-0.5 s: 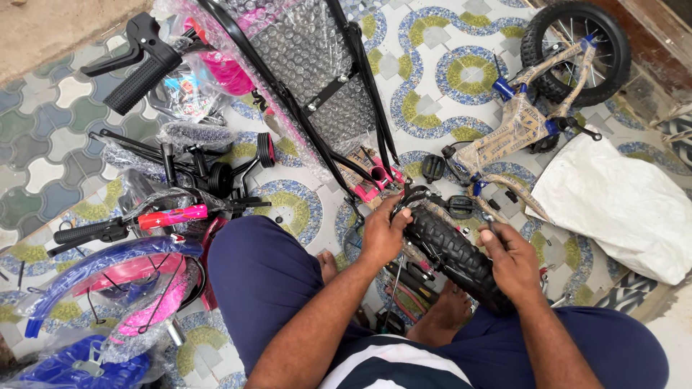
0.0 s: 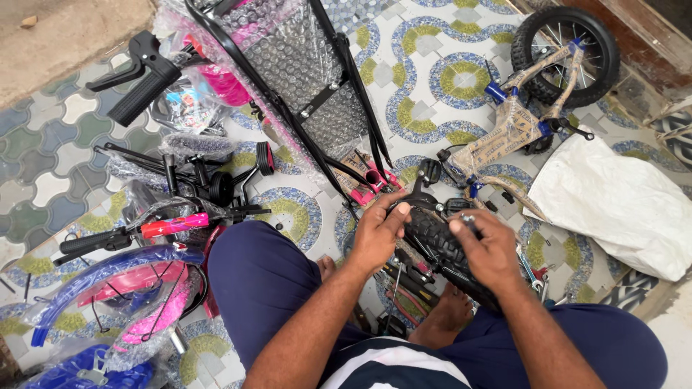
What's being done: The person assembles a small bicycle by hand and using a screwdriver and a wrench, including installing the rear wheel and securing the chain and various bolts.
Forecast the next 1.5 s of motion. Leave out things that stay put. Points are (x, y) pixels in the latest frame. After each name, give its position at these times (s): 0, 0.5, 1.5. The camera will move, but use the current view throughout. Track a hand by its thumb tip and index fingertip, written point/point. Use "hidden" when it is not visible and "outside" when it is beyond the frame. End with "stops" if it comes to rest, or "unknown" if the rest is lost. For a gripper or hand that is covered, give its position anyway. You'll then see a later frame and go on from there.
black brake caliper: (419, 201) (423, 219) (392, 228)
small silver bolt: (467, 219) (456, 231) (443, 247)
left hand: (407, 208)/(410, 196) (411, 229)/(413, 215) (384, 235)/(379, 217)
right hand: (454, 224)/(453, 219) (448, 238)/(452, 223) (425, 255)/(427, 248)

